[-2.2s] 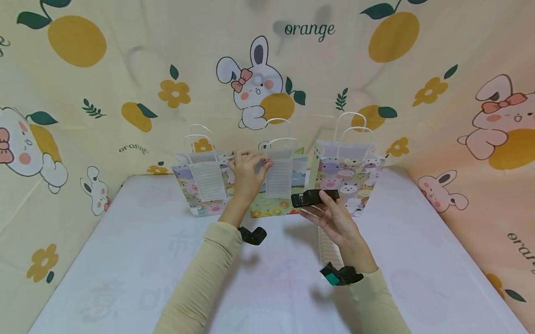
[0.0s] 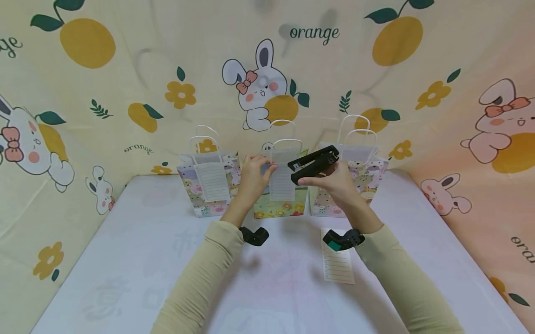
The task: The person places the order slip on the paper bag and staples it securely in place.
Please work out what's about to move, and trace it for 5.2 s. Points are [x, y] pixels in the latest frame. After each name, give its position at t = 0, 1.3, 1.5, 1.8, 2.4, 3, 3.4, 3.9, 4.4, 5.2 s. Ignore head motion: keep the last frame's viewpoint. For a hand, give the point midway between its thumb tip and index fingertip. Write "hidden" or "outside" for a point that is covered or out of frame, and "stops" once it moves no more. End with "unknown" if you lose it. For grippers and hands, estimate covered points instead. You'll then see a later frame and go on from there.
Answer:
black stapler: [313, 164] [290, 162] [289, 162] [287, 162] stops
right hand: [309, 171] [288, 168] stops

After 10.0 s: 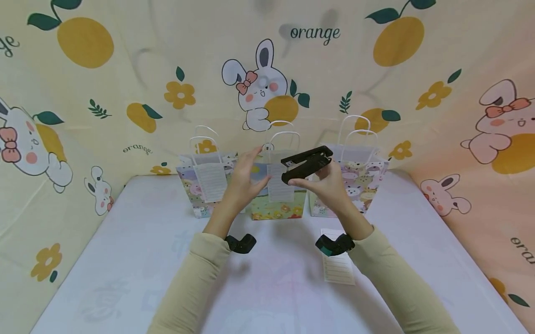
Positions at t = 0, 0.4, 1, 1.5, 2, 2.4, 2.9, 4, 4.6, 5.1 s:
black stapler: [307, 164] [310, 179] [305, 205] [304, 219] [306, 231] [322, 239] [374, 243] [385, 251] stops
left hand: [271, 162] [274, 181] [291, 206] [291, 219] [292, 229] [305, 235] [316, 237] [332, 231] stops
right hand: [300, 170] [306, 183] [304, 206] [309, 214] [312, 229] [332, 236] [382, 238] [383, 219] [391, 169] [392, 164]

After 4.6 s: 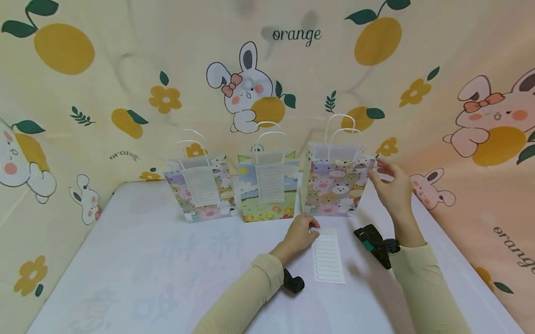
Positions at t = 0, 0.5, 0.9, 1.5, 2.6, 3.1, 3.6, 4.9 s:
white lined order slip: [328, 255] [331, 252] [333, 239] [333, 207] [335, 190] [335, 190] [334, 188] [332, 187]
left hand: [322, 231] [323, 227] [327, 215] [334, 189] [337, 168] stops
right hand: [377, 166] [377, 161] [376, 164] [376, 167] [379, 167] [356, 168] [354, 170] [381, 203]

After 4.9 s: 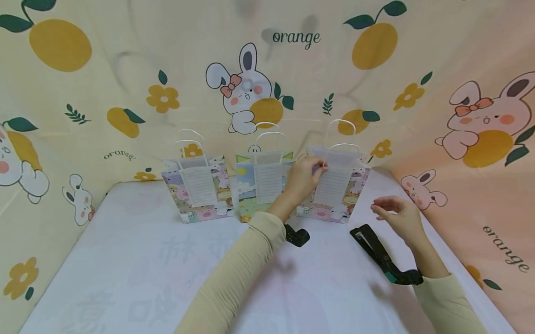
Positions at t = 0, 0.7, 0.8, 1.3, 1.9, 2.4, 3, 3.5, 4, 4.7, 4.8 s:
black stapler: [370, 246] [370, 246] [370, 246] [370, 246] [370, 247] [373, 242] [376, 210] [376, 188] [370, 181] [362, 170] [360, 169]
right hand: [376, 203] [383, 241] [383, 241] [381, 243] [376, 248] [374, 240] [377, 210] [382, 194] unknown

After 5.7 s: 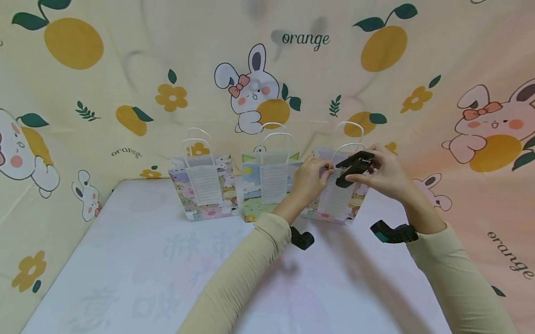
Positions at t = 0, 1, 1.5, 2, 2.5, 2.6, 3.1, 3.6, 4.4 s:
black stapler: [354, 168] [350, 166] [348, 175] [343, 176] [343, 176] [344, 176] [343, 170] [348, 165] [343, 169]
right hand: [355, 169] [353, 159] [348, 173] [342, 171] [344, 177] [344, 177] [346, 176] [350, 167] [340, 176]

